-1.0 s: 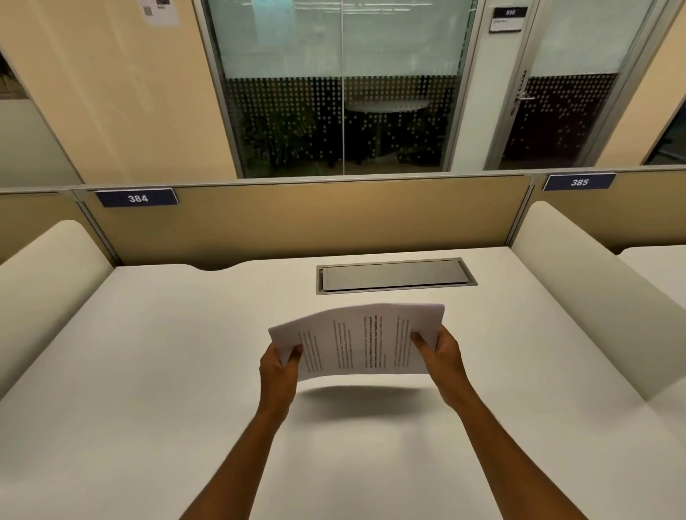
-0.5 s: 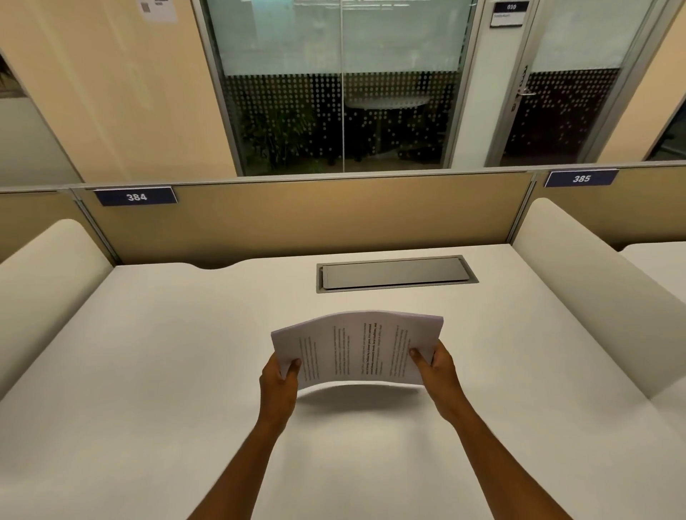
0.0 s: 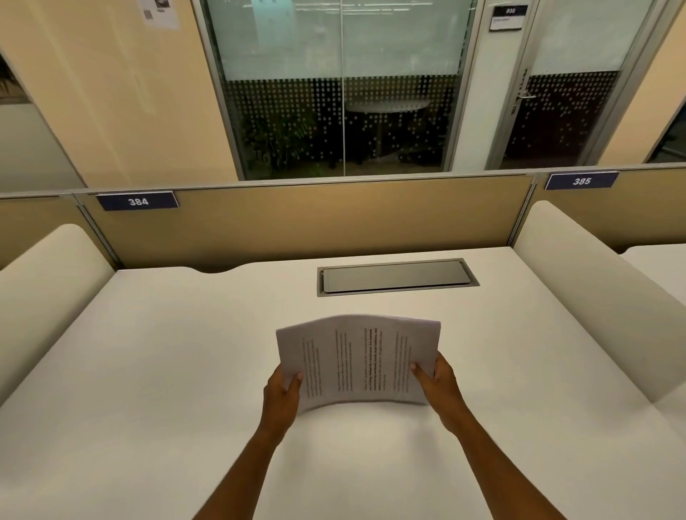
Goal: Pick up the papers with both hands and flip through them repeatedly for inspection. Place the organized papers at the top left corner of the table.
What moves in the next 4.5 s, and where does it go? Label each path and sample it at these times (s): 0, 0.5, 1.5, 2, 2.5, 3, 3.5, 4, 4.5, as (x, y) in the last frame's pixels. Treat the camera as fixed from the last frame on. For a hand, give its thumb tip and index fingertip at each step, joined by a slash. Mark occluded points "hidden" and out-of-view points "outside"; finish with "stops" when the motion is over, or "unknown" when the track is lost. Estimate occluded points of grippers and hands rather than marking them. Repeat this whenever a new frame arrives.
stack of printed white papers: (358, 360) (359, 345) (381, 347) (377, 336) (369, 341) (353, 348) (302, 356) (199, 340) (137, 328)
left hand: (298, 374)/(301, 362) (309, 315)/(314, 307) (338, 296)/(303, 271) (348, 380)/(350, 370) (338, 385)/(335, 379) (320, 390)/(316, 384) (263, 393)/(265, 387) (156, 374)/(158, 369) (86, 358)/(85, 350)
right hand: (412, 364)/(415, 351) (423, 353)/(430, 344) (429, 373)/(422, 359) (416, 369)/(411, 356) (406, 370)/(399, 361) (402, 373)/(392, 370) (348, 382)/(340, 375) (236, 367)/(231, 361) (163, 351)/(171, 337)

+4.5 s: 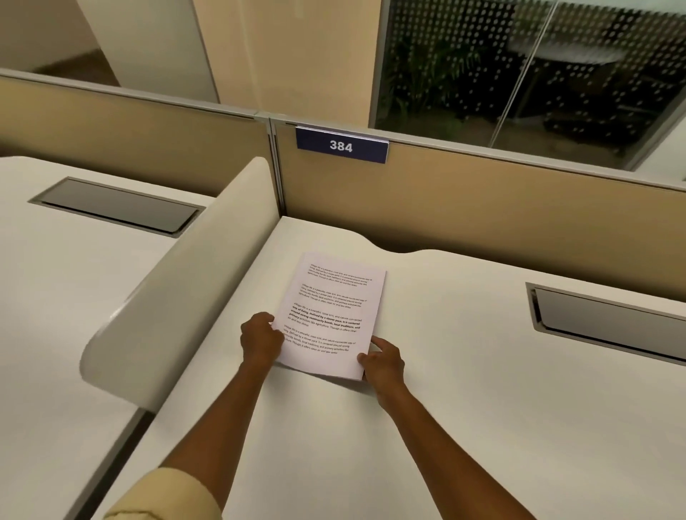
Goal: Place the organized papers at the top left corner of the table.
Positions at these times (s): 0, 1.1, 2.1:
stack of printed white papers: (330, 314) (298, 262) (297, 262)
left hand: (275, 334)/(271, 321) (255, 284)/(254, 284) (255, 283)/(252, 287)
right hand: (363, 357)/(365, 337) (318, 295)/(324, 296) (318, 297)/(329, 292)

